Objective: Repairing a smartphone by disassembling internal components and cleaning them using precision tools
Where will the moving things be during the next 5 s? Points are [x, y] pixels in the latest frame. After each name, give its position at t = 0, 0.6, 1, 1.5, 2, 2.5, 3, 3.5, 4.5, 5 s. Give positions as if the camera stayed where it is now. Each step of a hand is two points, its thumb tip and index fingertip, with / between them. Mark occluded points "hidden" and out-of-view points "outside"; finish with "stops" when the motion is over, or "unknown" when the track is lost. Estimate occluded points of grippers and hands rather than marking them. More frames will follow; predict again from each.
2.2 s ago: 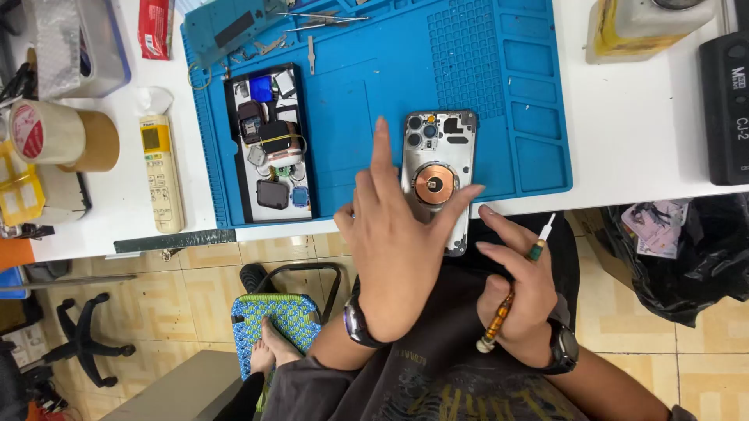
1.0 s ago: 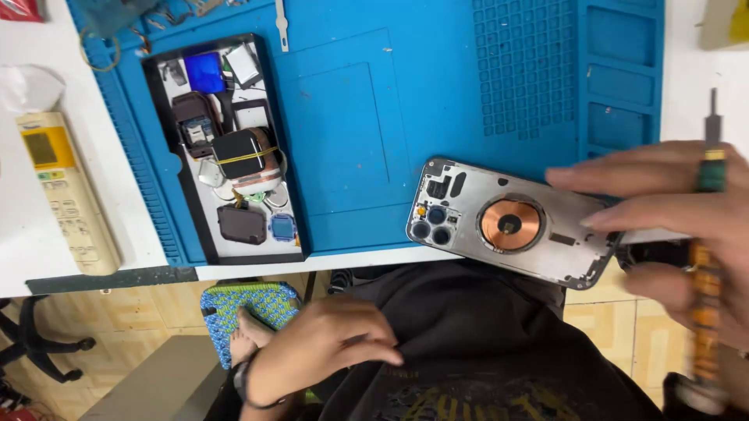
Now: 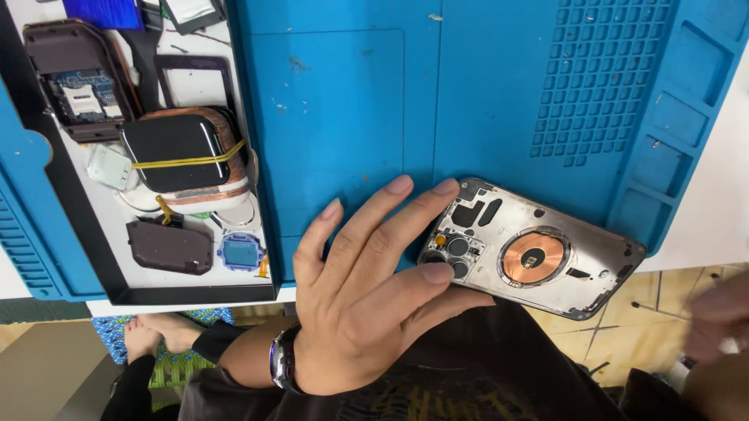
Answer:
smartphone with exposed copper charging coil: [532, 250] [511, 247] [509, 247] [507, 247] [511, 248] [517, 249] stops
precision knife with orange and green handle: hidden [576, 248] [561, 252] [556, 255] [544, 269] stops
left hand: [491, 292]/[436, 291] [477, 289]/[425, 295] [476, 285]/[416, 302] [477, 283]/[410, 302] [479, 285]/[410, 300] [480, 286]/[410, 299] [479, 286]/[406, 299] [477, 288]/[408, 287] [480, 288]/[409, 285] [481, 288]/[407, 291]
right hand: [680, 281]/[654, 273] [547, 272]/[510, 253] [542, 255]/[484, 247] [542, 256]/[481, 245] [538, 266]/[484, 249] [537, 260]/[486, 251] [542, 257]/[483, 250] stops

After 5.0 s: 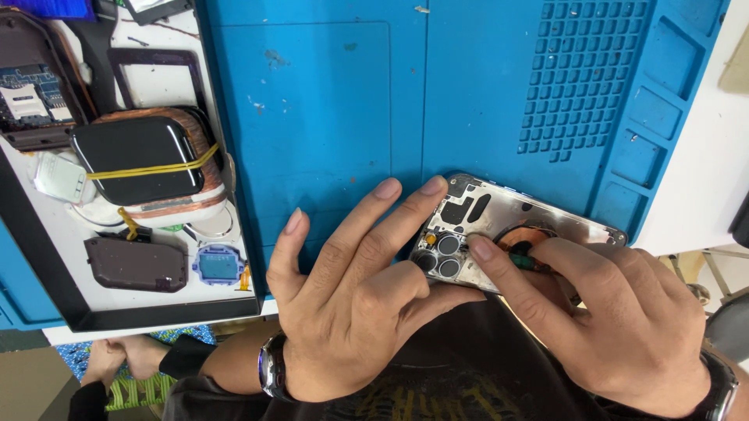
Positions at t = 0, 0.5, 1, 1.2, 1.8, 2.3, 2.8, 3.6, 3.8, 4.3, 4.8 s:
smartphone with exposed copper charging coil: [520, 243] [520, 243] [521, 242] [522, 241] [524, 239] [524, 239] [531, 243] [554, 280] stops
precision knife with orange and green handle: [542, 267] [544, 265] [545, 264] [546, 262] [552, 260] [561, 256] [691, 309] outside [728, 415] [702, 417] [650, 420]
left hand: [486, 286]/[409, 293] [483, 289]/[410, 286] [488, 288]/[411, 281] [488, 289]/[413, 281] [489, 286]/[419, 278] [490, 286]/[417, 279] [505, 296]/[453, 257] outside outside [622, 296]/[617, 294] [545, 359]/[539, 320]
right hand: [539, 245]/[480, 240] [542, 247]/[487, 239] [546, 245]/[481, 244] [530, 242]/[484, 241] [510, 248]/[503, 230] [524, 254]/[498, 232] [634, 294]/[608, 275] outside [718, 399]/outside [608, 329]/[614, 337] [568, 419]/[679, 398]

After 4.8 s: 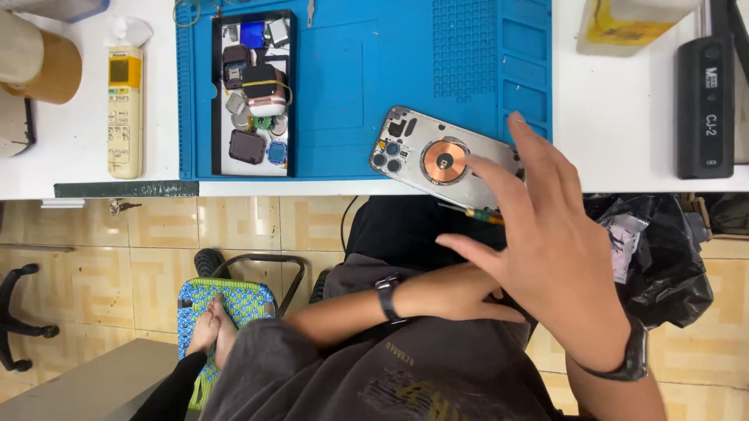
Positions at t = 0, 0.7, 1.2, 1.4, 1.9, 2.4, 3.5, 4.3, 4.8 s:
smartphone with exposed copper charging coil: [449, 163] [587, 288] outside outside outside outside [670, 386] [629, 322] [674, 346]
precision knife with orange and green handle: [494, 219] [660, 368] outside outside outside outside hidden hidden outside
left hand: [524, 317]/[531, 294] [543, 279]/[565, 213] outside outside outside outside [735, 334]/outside [676, 262]/[718, 236] [701, 301]/[748, 284]
right hand: [447, 236]/[479, 165] [567, 327]/[666, 308] outside outside outside outside outside [630, 411]/[643, 401] [664, 389]/[685, 377]

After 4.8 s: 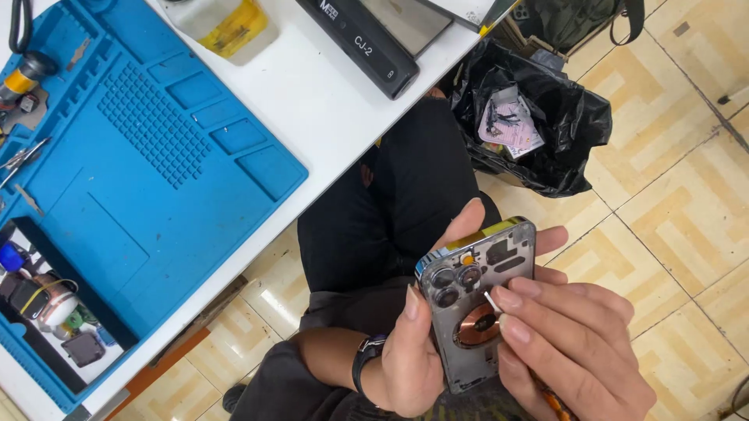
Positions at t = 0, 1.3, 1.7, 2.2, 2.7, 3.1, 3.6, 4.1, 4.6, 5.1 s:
smartphone with exposed copper charging coil: [477, 306] [470, 301] [469, 296] [462, 284] [458, 280] [456, 279] [459, 280] [462, 282] [465, 284] [470, 284]
precision knife with orange and green handle: [548, 394] [516, 380] [512, 374] [507, 362] [503, 356] [503, 354] [507, 358] [511, 359] [514, 361] [518, 364]
left hand: [412, 299]/[481, 213] [410, 274]/[503, 223] [411, 264]/[518, 227] [410, 245]/[511, 219] [397, 260]/[492, 205] [397, 257]/[489, 205] [396, 266]/[467, 199] [401, 268]/[483, 206] [404, 268]/[474, 202] [406, 261]/[480, 205]
right hand: [498, 351]/[504, 327] [480, 337]/[475, 315] [469, 315]/[469, 302] [462, 303]/[464, 291] [454, 298]/[462, 282] [452, 299]/[462, 278] [459, 303]/[463, 285] [464, 303]/[471, 285] [466, 303]/[472, 285] [471, 305]/[475, 290]

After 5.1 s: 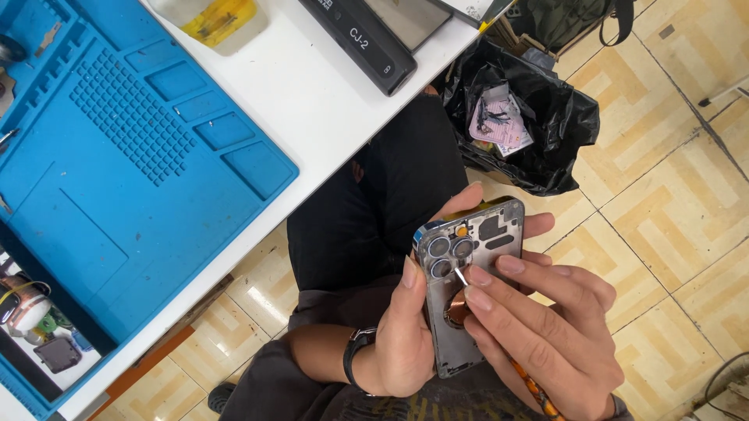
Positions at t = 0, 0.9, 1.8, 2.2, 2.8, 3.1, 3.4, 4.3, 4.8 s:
smartphone with exposed copper charging coil: [470, 288] [457, 275] [457, 276] [457, 272] [518, 288] [597, 292] [630, 260] [637, 263] [609, 249]
precision knife with orange and green handle: [518, 370] [507, 362] [508, 361] [507, 357] [613, 375] outside outside [712, 342] [731, 340]
left hand: [404, 265]/[480, 205] [395, 249]/[465, 183] [396, 253]/[467, 187] [403, 248]/[469, 179] [461, 242]/[531, 192] [551, 225]/[608, 201] [607, 203]/[634, 178] [609, 208]/[641, 181] [583, 181]/[625, 158]
right hand: [469, 308]/[474, 293] [455, 286]/[459, 272] [453, 300]/[458, 276] [452, 297]/[459, 268] [563, 346]/[559, 304] [737, 349]/[682, 313] outside/[676, 273] [695, 355]/[617, 312] [656, 286]/[704, 276]

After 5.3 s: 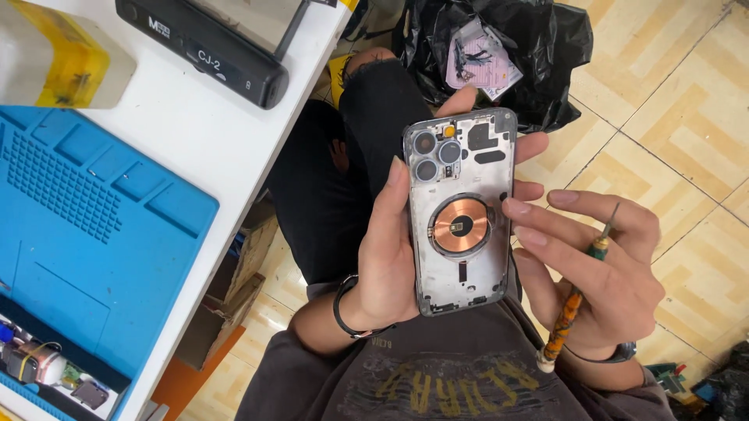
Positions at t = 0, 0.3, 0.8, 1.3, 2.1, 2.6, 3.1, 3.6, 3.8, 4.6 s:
smartphone with exposed copper charging coil: [460, 216] [449, 216] [421, 209] [412, 220] [68, 401] [31, 372] outside outside [1, 339] [25, 338]
precision knife with orange and green handle: [576, 298] [560, 299] [509, 318] [508, 295] [259, 412] [41, 344] [35, 304] [40, 322] [54, 323] [51, 332]
left hand: [404, 159]/[468, 99] [388, 158]/[455, 100] [353, 160]/[419, 89] [340, 198]/[402, 112] outside outside outside outside [2, 331]/outside [18, 324]/[11, 331]
right hand: [522, 248]/[527, 237] [503, 248]/[509, 241] [465, 286]/[453, 273] [457, 253]/[465, 232] [200, 399]/[183, 335] [37, 344]/[9, 325] [51, 297]/outside [50, 316]/[24, 305] [61, 317]/[37, 321] [58, 318]/[33, 332]

